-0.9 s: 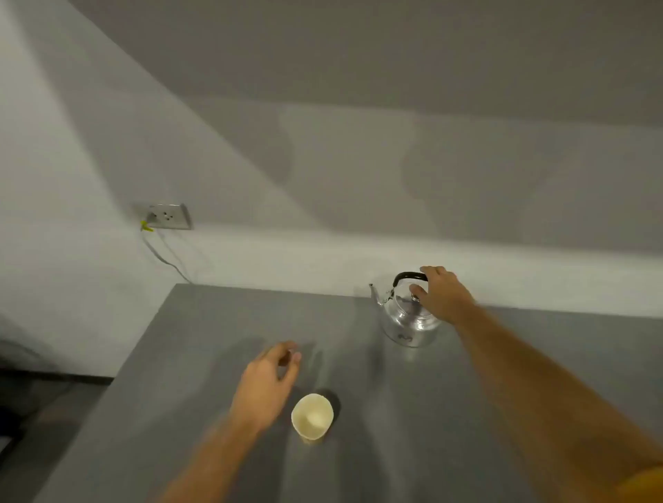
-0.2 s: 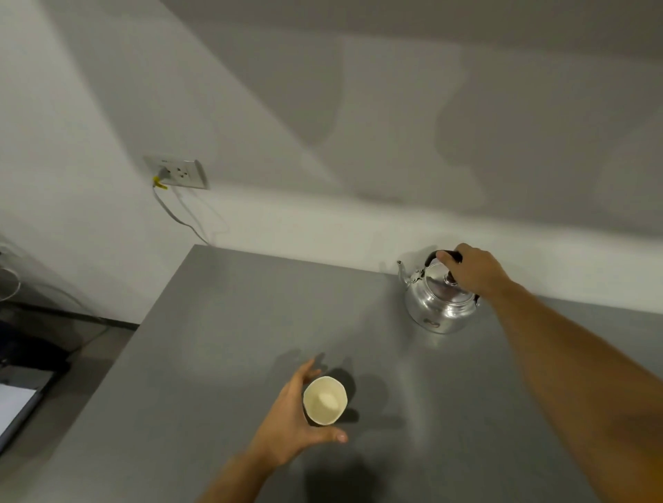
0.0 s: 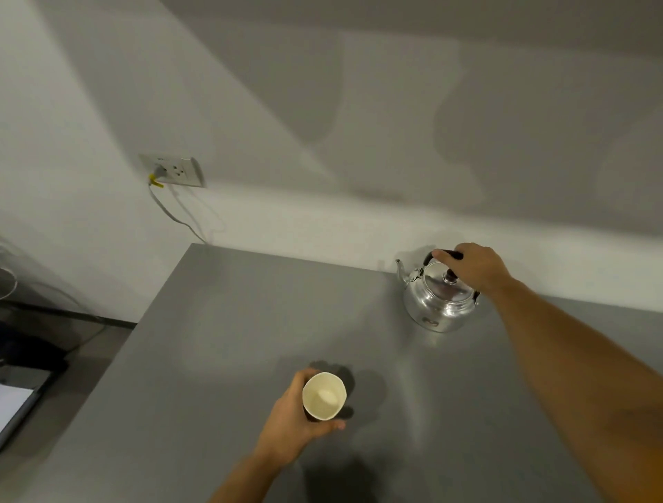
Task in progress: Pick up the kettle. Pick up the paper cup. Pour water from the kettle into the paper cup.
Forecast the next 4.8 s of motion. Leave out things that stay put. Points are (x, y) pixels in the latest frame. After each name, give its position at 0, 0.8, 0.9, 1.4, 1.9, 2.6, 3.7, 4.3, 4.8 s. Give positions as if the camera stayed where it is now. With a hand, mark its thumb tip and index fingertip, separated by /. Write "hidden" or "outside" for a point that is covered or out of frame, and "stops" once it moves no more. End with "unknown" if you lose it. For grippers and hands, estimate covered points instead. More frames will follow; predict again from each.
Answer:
silver kettle with black handle: (438, 298) (422, 328) (419, 337) (415, 364) (414, 359) (421, 352) (428, 346) (428, 346) (418, 368)
left hand: (347, 433)/(325, 379) (349, 407)/(327, 370) stops
right hand: (435, 248)/(459, 271) (392, 275)/(438, 287) (381, 288)/(435, 294) (354, 349)/(395, 333) (347, 355)/(393, 346) (348, 354)/(390, 348) (353, 350)/(390, 349) (353, 351)/(392, 348) (364, 348)/(409, 339)

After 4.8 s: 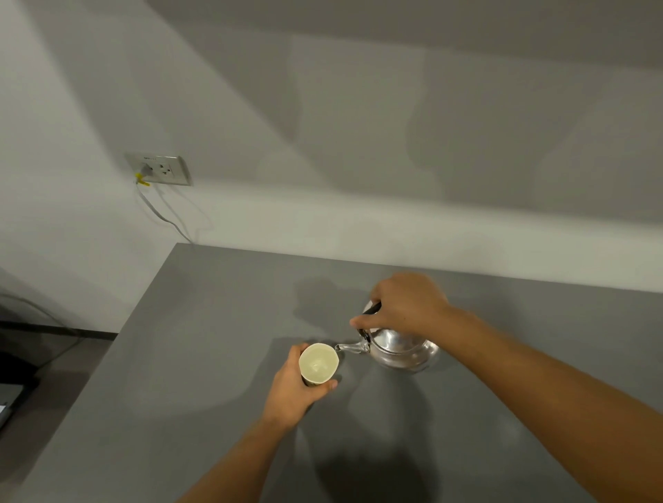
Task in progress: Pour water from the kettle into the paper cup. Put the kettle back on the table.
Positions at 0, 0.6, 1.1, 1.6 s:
silver kettle with black handle: (402, 338) (407, 291) (417, 279) (416, 281)
right hand: (353, 322)/(392, 313) (396, 241)/(437, 253) (411, 233)/(444, 248) (417, 230)/(429, 246)

